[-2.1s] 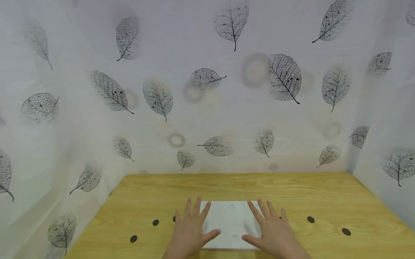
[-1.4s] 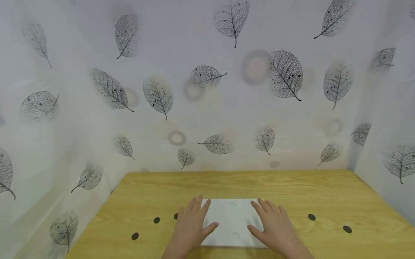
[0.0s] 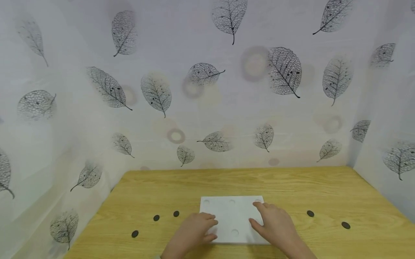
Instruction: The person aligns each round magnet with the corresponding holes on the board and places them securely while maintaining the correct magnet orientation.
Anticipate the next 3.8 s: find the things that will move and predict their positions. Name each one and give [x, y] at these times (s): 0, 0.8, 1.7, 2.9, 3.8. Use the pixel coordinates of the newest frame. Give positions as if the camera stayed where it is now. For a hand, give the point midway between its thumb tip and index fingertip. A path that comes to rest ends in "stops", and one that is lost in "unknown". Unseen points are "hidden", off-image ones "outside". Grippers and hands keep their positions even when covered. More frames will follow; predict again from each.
left hand: [217, 233] [217, 240] [213, 248] stops
right hand: [252, 213] [252, 215] [252, 216] [262, 209] [277, 210]

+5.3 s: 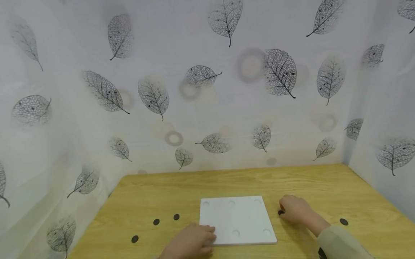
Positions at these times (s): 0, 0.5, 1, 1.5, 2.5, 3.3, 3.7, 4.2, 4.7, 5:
round black magnet: [281, 212] [280, 212] [281, 212] [278, 210] [257, 202] stops
right hand: [283, 214] [282, 214] [283, 214] [281, 212] [259, 203] stops

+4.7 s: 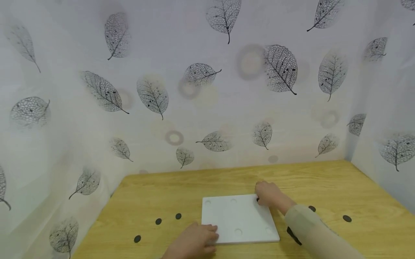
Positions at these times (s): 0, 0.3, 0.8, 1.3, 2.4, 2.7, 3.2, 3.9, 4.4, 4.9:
right hand: [260, 199] [260, 199] [260, 199] [260, 198] [260, 198] [259, 200] [255, 197] [277, 201] [300, 206] [310, 209]

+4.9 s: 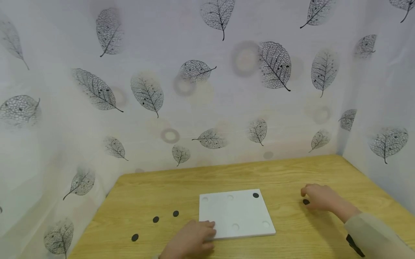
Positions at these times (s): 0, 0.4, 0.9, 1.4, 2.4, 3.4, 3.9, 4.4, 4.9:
round black magnet: [306, 201] [306, 201] [305, 202] [305, 203] [298, 205] [294, 207] [292, 209] [288, 211] [284, 213]
right hand: [304, 203] [308, 204] [310, 203] [311, 203] [303, 206] [297, 208] [294, 211] [291, 214] [287, 216]

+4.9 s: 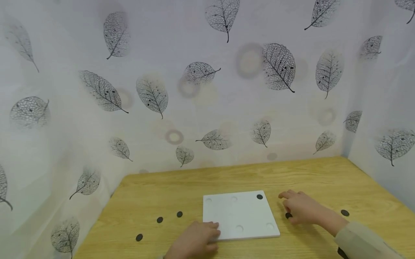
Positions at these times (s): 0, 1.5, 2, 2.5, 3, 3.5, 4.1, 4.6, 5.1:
round black magnet: [289, 215] [275, 219] [271, 221] [270, 223] [270, 225] stops
right hand: [291, 217] [278, 222] [275, 224] [273, 226] [273, 227] [273, 227] [273, 225] [273, 227] [280, 219]

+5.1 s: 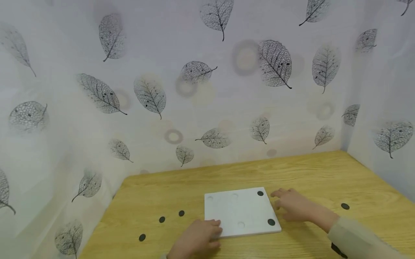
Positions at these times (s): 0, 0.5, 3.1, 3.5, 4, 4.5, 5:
round black magnet: [345, 206] hidden [344, 207] [337, 206] [317, 201] [298, 197] [281, 196]
right hand: [280, 215] [304, 208] [348, 206] [341, 206] [320, 203] [302, 198] [284, 198]

